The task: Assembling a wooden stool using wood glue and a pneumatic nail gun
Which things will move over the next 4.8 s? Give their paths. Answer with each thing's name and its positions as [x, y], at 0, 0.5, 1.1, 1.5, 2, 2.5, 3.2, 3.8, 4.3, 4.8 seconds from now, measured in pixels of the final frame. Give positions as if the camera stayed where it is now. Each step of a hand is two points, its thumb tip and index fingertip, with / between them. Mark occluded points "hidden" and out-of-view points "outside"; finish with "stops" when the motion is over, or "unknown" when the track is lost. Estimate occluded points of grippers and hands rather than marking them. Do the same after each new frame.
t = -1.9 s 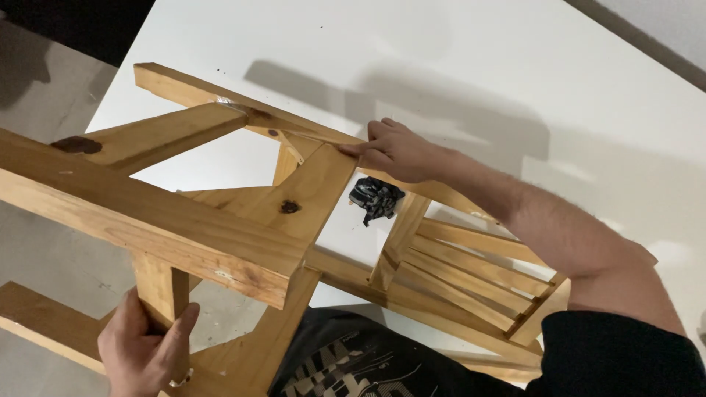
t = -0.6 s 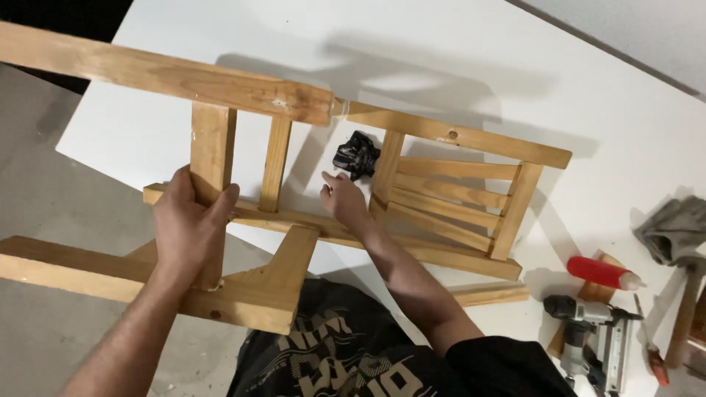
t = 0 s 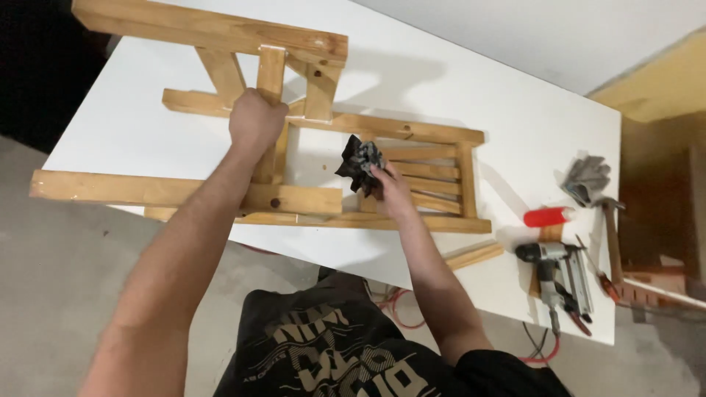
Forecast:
wooden chair frame: [281, 149] [268, 187] [268, 187] [287, 156] [298, 151] stops
black and grey rag: [361, 165] [384, 247] [364, 253] [335, 246] [319, 138] [298, 128] [348, 122] [336, 124] [344, 140] [371, 122]
left hand: [279, 108]/[263, 104] [404, 268]/[393, 243] [375, 274]/[357, 234] [290, 86]/[258, 73] [298, 78]/[267, 85] [288, 81]/[260, 90] [289, 82]/[264, 88] [291, 81]/[267, 87] [294, 81]/[270, 87] [292, 96]/[264, 99]
right hand: [369, 163]/[375, 154] [383, 266]/[380, 257] [350, 259]/[355, 244] [338, 242]/[339, 240] [326, 153]/[319, 136] [301, 135]/[297, 127] [349, 127]/[346, 113] [334, 131]/[338, 127] [350, 145]/[341, 133] [372, 117]/[375, 113]

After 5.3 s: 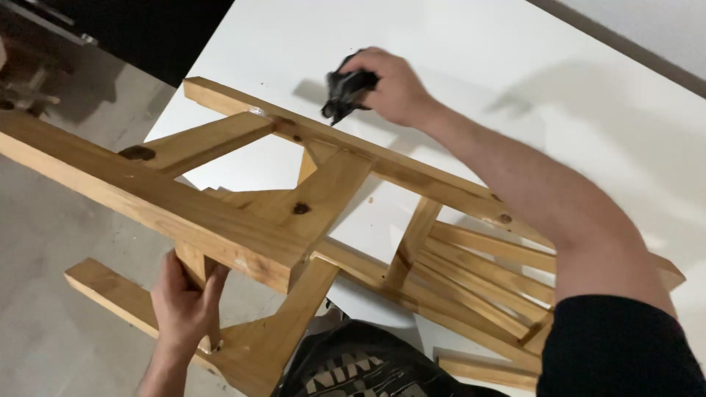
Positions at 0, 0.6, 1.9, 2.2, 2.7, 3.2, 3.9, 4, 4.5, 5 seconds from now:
wooden chair frame: [298, 237] [291, 227] [256, 221] [251, 228] [220, 253] [196, 337] [234, 322] [232, 322] [257, 331] outside
black and grey rag: [347, 90] [374, 136] [265, 107] [261, 106] [152, 115] [179, 323] outside outside [407, 368] [420, 372]
left hand: [221, 268]/[195, 259] [226, 271]/[195, 252] [240, 269]/[208, 244] [243, 264]/[213, 241] [241, 254]/[215, 227] [195, 331]/[176, 296] [199, 308]/[180, 269] [198, 308]/[183, 269] [197, 294]/[171, 270] [163, 377]/[126, 350]
right hand: [352, 96]/[342, 79] [382, 148]/[370, 143] [284, 120]/[270, 117] [281, 112]/[263, 101] [172, 128]/[147, 104] [171, 330]/[155, 299] outside/[371, 393] [377, 396]/[384, 379] [430, 367]/[418, 369] [448, 368]/[436, 368]

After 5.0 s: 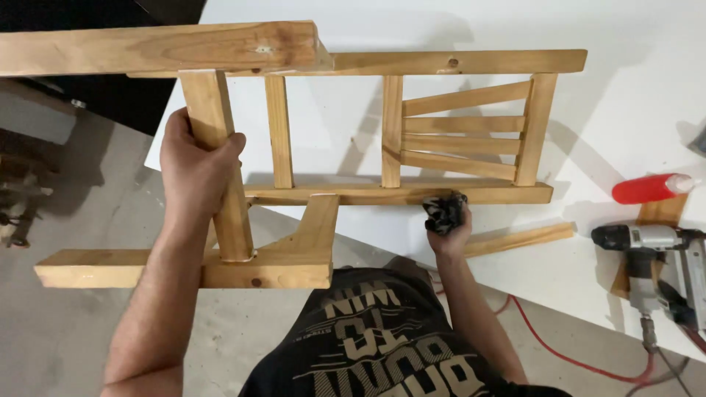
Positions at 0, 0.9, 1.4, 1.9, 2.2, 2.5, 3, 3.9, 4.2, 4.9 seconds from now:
wooden chair frame: [292, 143] [363, 75] [350, 90] [335, 98] stops
black and grey rag: [445, 213] hidden hidden hidden [431, 276] [304, 203] [315, 69] [322, 175] [357, 279] [281, 227]
left hand: [233, 136]/[203, 114] [285, 130]/[277, 132] [290, 151]/[285, 158] [277, 192]/[279, 186] [92, 160]/[110, 154] outside/[264, 5] outside outside outside [283, 220]/[283, 209]

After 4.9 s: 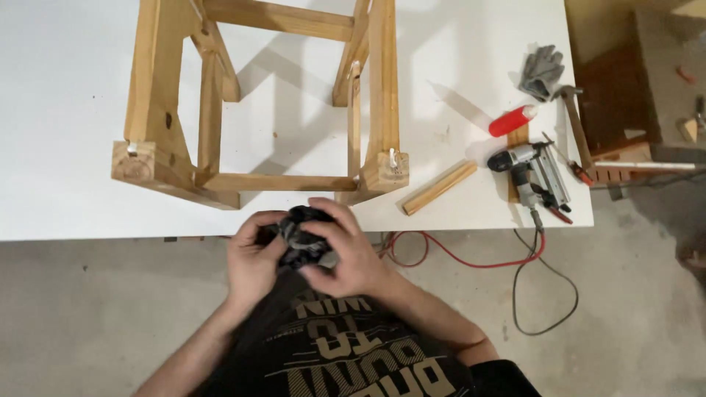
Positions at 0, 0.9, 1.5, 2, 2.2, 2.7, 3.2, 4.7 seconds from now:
black and grey rag: [300, 237] [339, 195] [329, 165] [351, 188] [330, 246] [336, 162] [338, 163] [566, 222]
left hand: [292, 231]/[289, 220] [344, 214]/[352, 205] [334, 183]/[330, 163] [349, 211]/[350, 187] [325, 253]/[333, 230] [335, 172]/[339, 152] [329, 176]/[341, 172] [420, 266]/[415, 265]
right hand: [308, 257]/[305, 225] [394, 206]/[398, 195] [387, 208]/[396, 197] [381, 190]/[397, 188] [381, 189]/[399, 188] [387, 198]/[402, 189] [400, 217]/[421, 203] [566, 223]/[582, 227]

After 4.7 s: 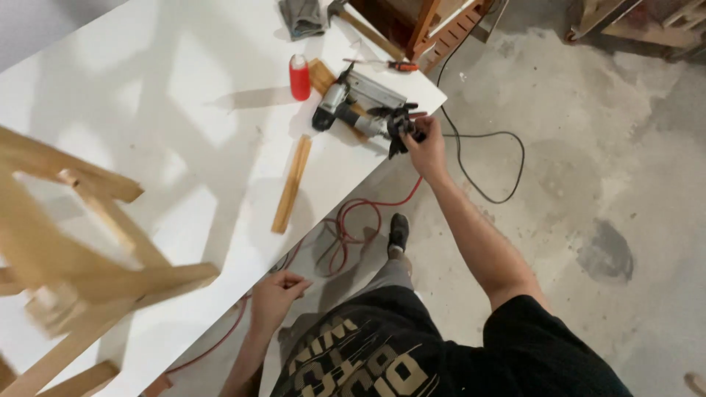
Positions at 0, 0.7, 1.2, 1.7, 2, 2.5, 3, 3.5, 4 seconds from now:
black and grey rag: [404, 129] [420, 7] outside outside hidden hidden hidden hidden hidden
pneumatic nail gun: [355, 107] [355, 107] [355, 107] [355, 107] [342, 106] [345, 118] [344, 348] outside outside
left hand: [311, 280]/[307, 281] [378, 202]/[376, 212] [379, 192]/[380, 194] [361, 223]/[365, 243] [320, 260]/[318, 264] [240, 368]/[236, 377] outside outside outside

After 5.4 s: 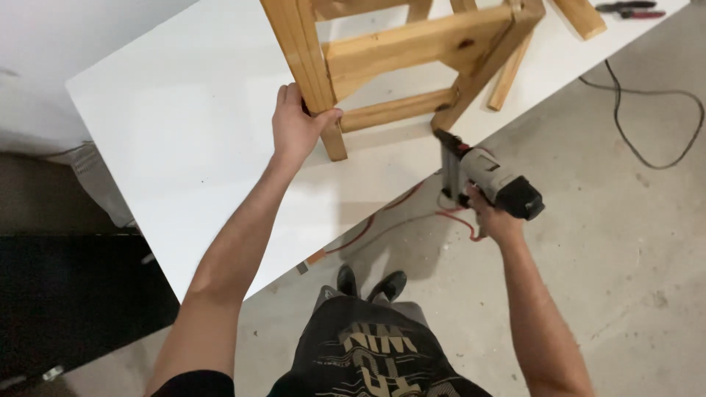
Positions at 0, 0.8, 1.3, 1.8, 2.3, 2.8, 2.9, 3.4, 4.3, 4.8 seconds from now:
wooden chair frame: [392, 55] [422, 22] stops
pneumatic nail gun: [483, 179] [403, 165] [399, 161] [413, 156] [412, 154] [418, 162] [417, 161] [404, 161] [413, 161] [411, 158]
left hand: [340, 112]/[305, 93] [363, 119]/[357, 94] [368, 112]/[360, 81] stops
right hand: [461, 200]/[469, 195] [389, 172]/[380, 194] [383, 165]/[374, 191] [398, 153]/[386, 183] [393, 152]/[385, 181] [408, 159]/[391, 184] [406, 158]/[393, 180] [395, 158]/[380, 165] [401, 156]/[388, 173] [399, 154]/[388, 171]

